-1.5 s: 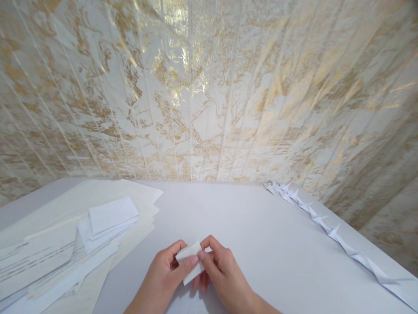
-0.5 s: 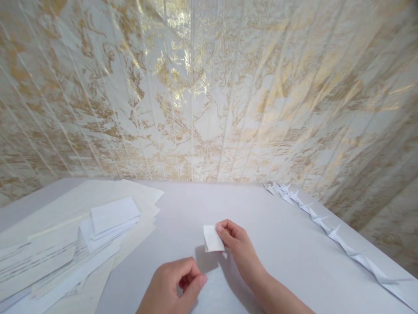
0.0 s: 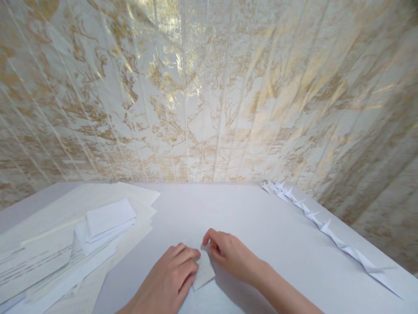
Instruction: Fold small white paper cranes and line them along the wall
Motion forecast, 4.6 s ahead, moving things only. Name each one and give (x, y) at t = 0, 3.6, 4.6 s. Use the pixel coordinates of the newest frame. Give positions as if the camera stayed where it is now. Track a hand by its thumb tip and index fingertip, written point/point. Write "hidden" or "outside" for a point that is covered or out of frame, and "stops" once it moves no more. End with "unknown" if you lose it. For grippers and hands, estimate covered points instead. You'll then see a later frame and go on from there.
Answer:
small folded white paper: (204, 270) (203, 267) (200, 284)
right hand: (215, 249)/(204, 248) (220, 261)/(205, 251) (214, 294)/(200, 270)

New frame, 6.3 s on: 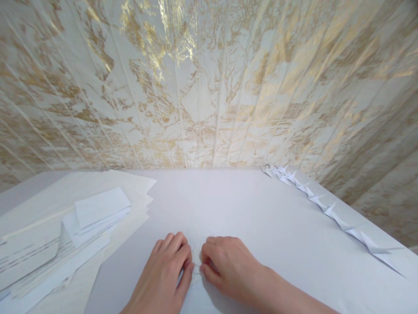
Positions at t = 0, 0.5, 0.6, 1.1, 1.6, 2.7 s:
small folded white paper: (197, 265) (195, 264) (194, 263) (194, 267) (197, 270) (185, 278)
left hand: (188, 260)/(191, 271) (188, 262)/(194, 265) (190, 262)/(195, 265) (185, 263)/(195, 267) (181, 265)/(194, 263) (171, 263)/(182, 269)
right hand: (205, 264)/(206, 268) (201, 267)/(202, 264) (199, 268)/(199, 263) (207, 269)/(199, 265) (224, 271)/(203, 262) (198, 275)/(195, 284)

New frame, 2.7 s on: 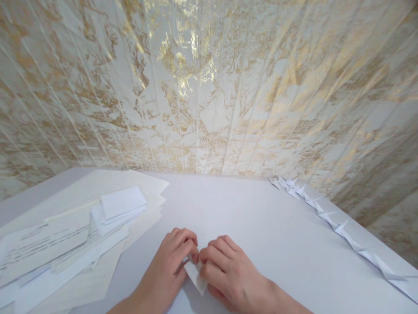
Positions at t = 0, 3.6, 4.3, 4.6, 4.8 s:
small folded white paper: (196, 275) (210, 263) (202, 276) (201, 284) (203, 281)
left hand: (183, 260)/(193, 266) (192, 292)/(206, 259) (185, 279)/(204, 274) (184, 290)/(206, 275) (186, 288)/(205, 275)
right hand: (207, 274)/(204, 282) (220, 255)/(213, 254) (215, 262)/(208, 263) (215, 270)/(202, 265) (215, 267)/(203, 264)

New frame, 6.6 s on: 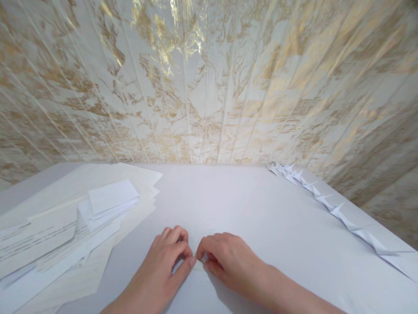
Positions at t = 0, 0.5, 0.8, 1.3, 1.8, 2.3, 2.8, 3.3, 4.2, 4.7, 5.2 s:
small folded white paper: (198, 264) (198, 265) (198, 266) (198, 266) (197, 265) (199, 266) (197, 267) (201, 268) (197, 254) (192, 263) (189, 247)
left hand: (193, 257)/(190, 270) (188, 260)/(191, 270) (186, 259)/(189, 269) (191, 260)/(197, 261) (186, 261)/(196, 262) (188, 260)/(195, 262) (190, 258)/(197, 266) (193, 271)/(202, 262) (192, 255)/(194, 257) (193, 252)/(190, 262) (184, 235)/(179, 248)
right hand: (210, 261)/(198, 260) (215, 263)/(198, 261) (208, 259)/(198, 261) (210, 270)/(202, 271) (207, 293)/(198, 273) (234, 293)/(215, 279) (212, 283)/(201, 260) unknown

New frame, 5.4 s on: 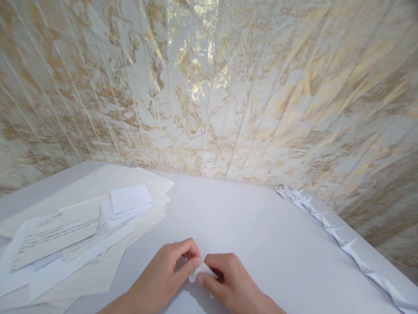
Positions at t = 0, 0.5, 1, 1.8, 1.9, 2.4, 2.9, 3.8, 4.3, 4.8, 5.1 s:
small folded white paper: (201, 271) (196, 258) (200, 256) (207, 267) (209, 264) (201, 267) (201, 277) (200, 285) (201, 283) (206, 272) (206, 268)
left hand: (201, 258)/(195, 269) (199, 247)/(186, 264) (197, 245)/(193, 254) (201, 271)/(197, 281) (202, 266)/(198, 276) (197, 258)/(194, 262) (198, 262)/(200, 278) (194, 279)/(195, 286) (196, 270)/(195, 283) (203, 260)/(204, 267) (203, 256)/(205, 265)
right hand: (201, 279)/(212, 285) (200, 259)/(206, 281) (209, 252)/(214, 269) (212, 269)/(210, 270) (215, 269)/(212, 271) (207, 257)/(208, 267) (215, 264)/(207, 263) (210, 283)/(207, 287) (209, 281)/(206, 282) (215, 252)/(209, 256) (217, 258)/(213, 261)

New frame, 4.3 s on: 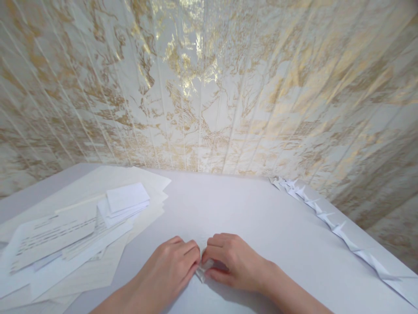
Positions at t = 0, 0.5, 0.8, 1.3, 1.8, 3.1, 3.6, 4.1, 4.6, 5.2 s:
small folded white paper: (201, 271) (204, 261) (205, 258) (202, 258) (200, 257) (196, 260) (195, 235) (192, 238) (192, 239) (196, 244)
left hand: (195, 260)/(194, 271) (201, 250)/(203, 257) (202, 247)/(204, 255) (203, 246)/(204, 253) (200, 248)/(204, 251) (204, 237)/(201, 249) (201, 231)/(204, 225) (203, 232)/(199, 232) (203, 234)/(200, 236) (208, 240)/(209, 245)
right hand: (207, 269)/(204, 270) (213, 242)/(207, 246) (215, 248)/(211, 251) (211, 251)/(207, 249) (209, 252)/(208, 251) (199, 253)/(205, 249) (204, 231)/(207, 234) (199, 233)/(206, 245) (201, 227)/(200, 243) (204, 235)/(192, 238)

